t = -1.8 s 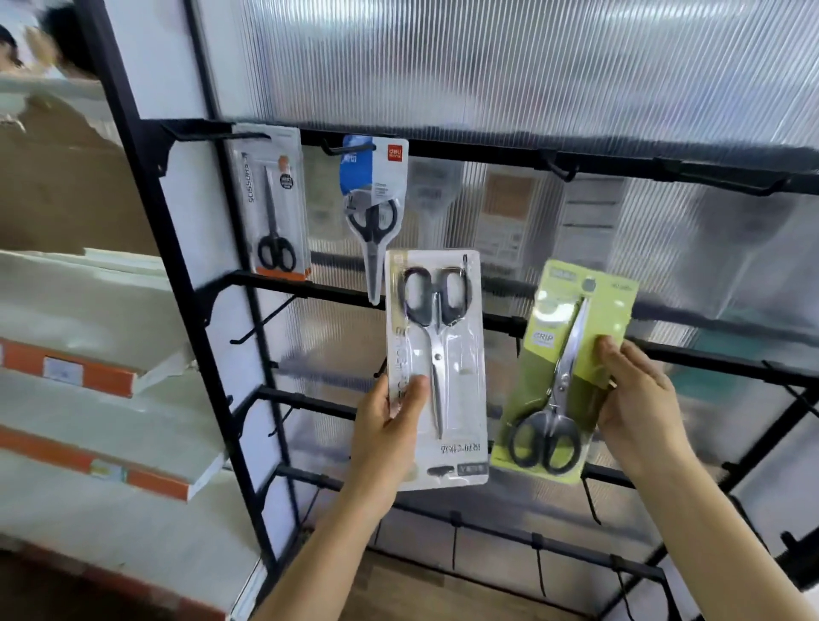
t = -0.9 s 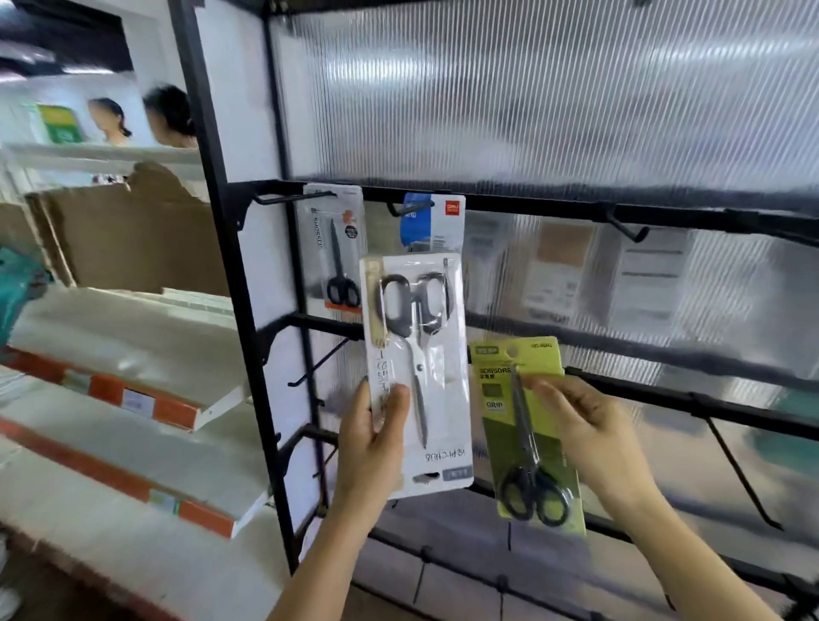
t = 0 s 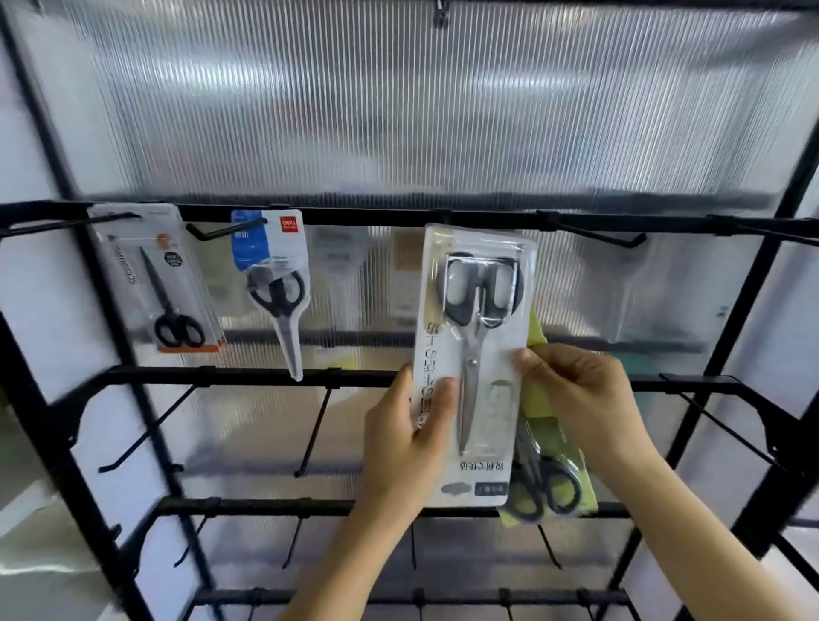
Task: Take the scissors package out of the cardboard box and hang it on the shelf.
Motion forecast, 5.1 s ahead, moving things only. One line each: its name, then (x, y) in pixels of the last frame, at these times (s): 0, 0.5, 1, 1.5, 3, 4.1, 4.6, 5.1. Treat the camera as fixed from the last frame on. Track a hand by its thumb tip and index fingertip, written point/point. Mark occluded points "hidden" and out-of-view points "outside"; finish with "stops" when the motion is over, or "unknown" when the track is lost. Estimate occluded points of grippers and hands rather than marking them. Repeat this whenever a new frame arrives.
white scissors package: (471, 366) (459, 393) (414, 414) (403, 422) (472, 364) (436, 272) (453, 287) (453, 287)
green scissors package: (550, 455) (549, 460) (527, 483) (482, 402) (539, 459) (506, 334) (629, 376) (657, 357)
left hand: (459, 380)/(458, 372) (423, 383)/(431, 410) (376, 410)/(339, 398) (372, 421)/(347, 393) (443, 376)/(434, 420) (430, 296)/(395, 281) (570, 346)/(575, 330) (597, 313)/(621, 322)
right hand: (510, 348)/(501, 364) (522, 371)/(500, 384) (493, 411)/(493, 424) (434, 352)/(462, 360) (517, 362)/(497, 368) (513, 288)/(504, 304) (657, 328)/(645, 318) (667, 281)/(666, 270)

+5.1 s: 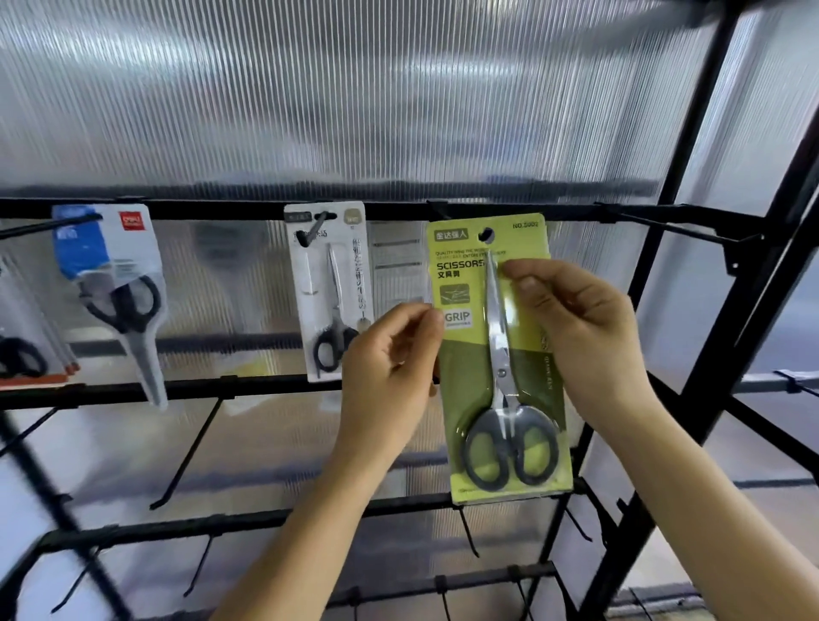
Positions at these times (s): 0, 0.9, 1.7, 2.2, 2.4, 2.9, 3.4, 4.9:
green scissors package: (499, 359) (516, 360) (447, 280) stops
left hand: (444, 313)/(461, 323) (448, 307)/(467, 321) (489, 385)/(495, 368) outside outside outside outside outside
right hand: (514, 275)/(501, 265) (516, 272)/(504, 264) (555, 406)/(543, 392) outside outside outside outside outside

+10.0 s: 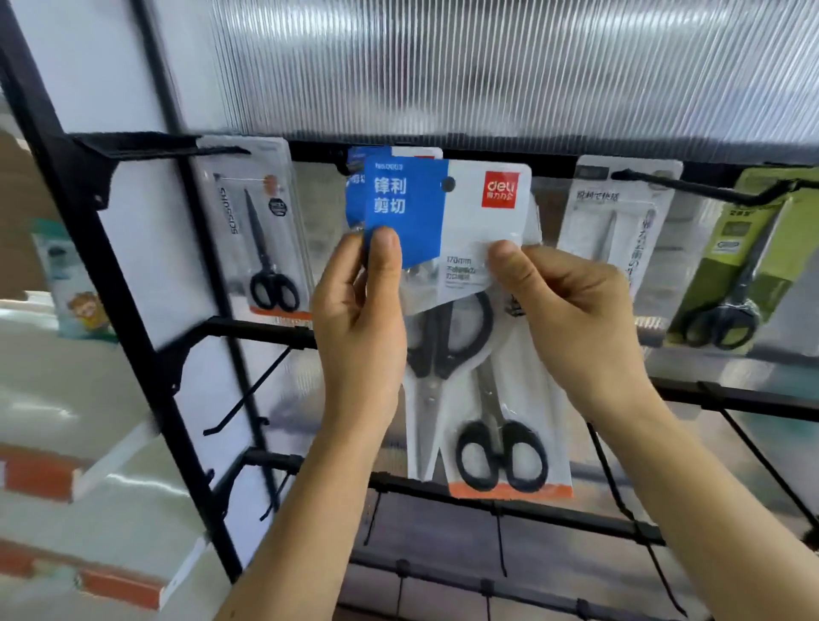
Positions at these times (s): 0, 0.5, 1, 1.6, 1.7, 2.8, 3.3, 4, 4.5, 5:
blue and white Deli scissors package: (442, 294) (371, 295) (368, 292) (370, 290) (370, 290) (392, 220) (406, 231) stops
white and orange scissors package: (509, 384) (429, 381) (421, 368) (421, 359) (424, 355) (529, 327) (639, 429) (173, 323) (116, 285) (244, 241)
left hand: (384, 230)/(409, 252) (276, 202)/(312, 233) (274, 156)/(264, 264) (280, 159)/(232, 246) (276, 160)/(232, 247) (431, 265)/(433, 256) (543, 361)/(577, 376) (85, 272)/(100, 279) (60, 235)/(56, 235) (183, 210)/(195, 208)
right hand: (500, 244)/(511, 310) (394, 218)/(413, 281) (391, 204)/(440, 291) (393, 200)/(428, 280) (391, 197)/(421, 273) (554, 260)/(536, 240) (701, 373)/(747, 303) (199, 331)/(239, 356) (154, 284)/(137, 306) (345, 336)/(320, 339)

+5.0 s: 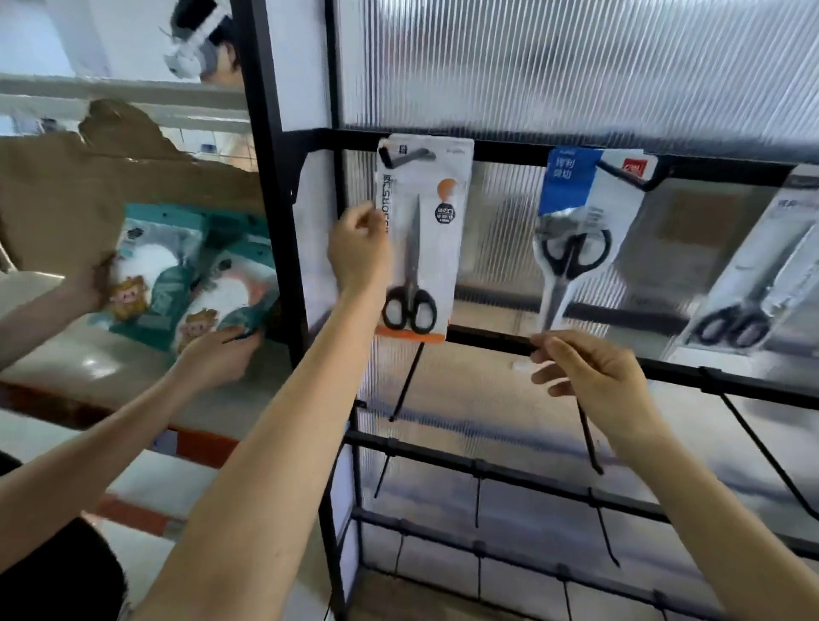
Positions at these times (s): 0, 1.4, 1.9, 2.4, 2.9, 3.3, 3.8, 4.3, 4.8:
left hand: (373, 207)/(375, 205) outside outside outside outside outside outside outside unknown
right hand: (545, 337)/(528, 340) outside outside outside outside outside outside unknown

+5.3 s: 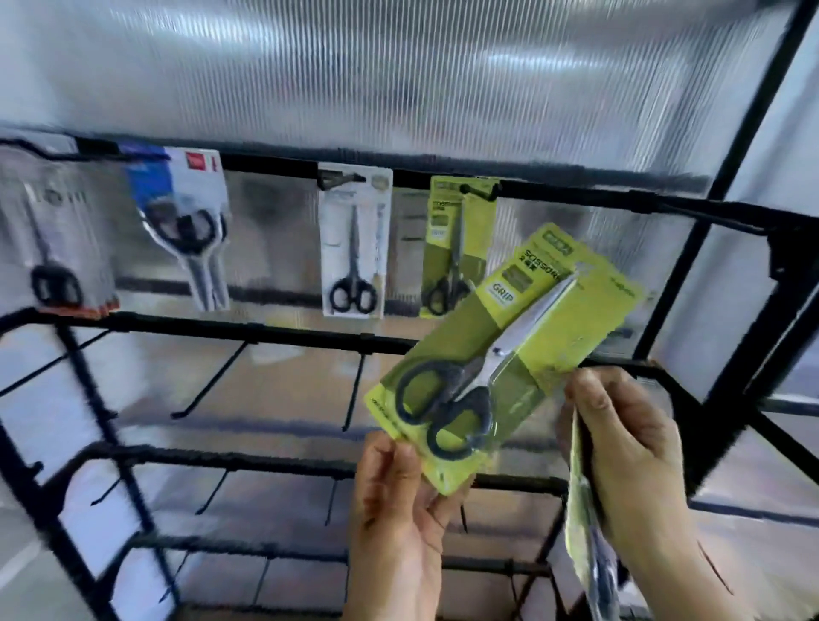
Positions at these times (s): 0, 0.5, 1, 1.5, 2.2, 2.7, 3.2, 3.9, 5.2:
green scissors package: (505, 356) (460, 328) (487, 288) (488, 300) (485, 288) (469, 238) (469, 238) hidden hidden
green scissors package: (589, 525) (494, 489) (579, 439) (603, 445) (603, 425) (535, 371) (483, 300) (499, 283) (460, 252)
left hand: (455, 484)/(433, 428) (395, 452)/(361, 386) (449, 297)/(453, 336) (449, 287)/(450, 331) (457, 263)/(458, 302) (498, 296)/(511, 297) (498, 329)/(494, 329) (417, 343)/(431, 340) (531, 445)/(545, 447)
right hand: (579, 376)/(549, 392) (491, 355)/(478, 391) (550, 307)/(527, 343) (559, 313)/(534, 335) (553, 288)/(529, 297) (554, 244)/(537, 264) (531, 281)/(514, 305) (534, 306)/(503, 315) (568, 465)/(564, 453)

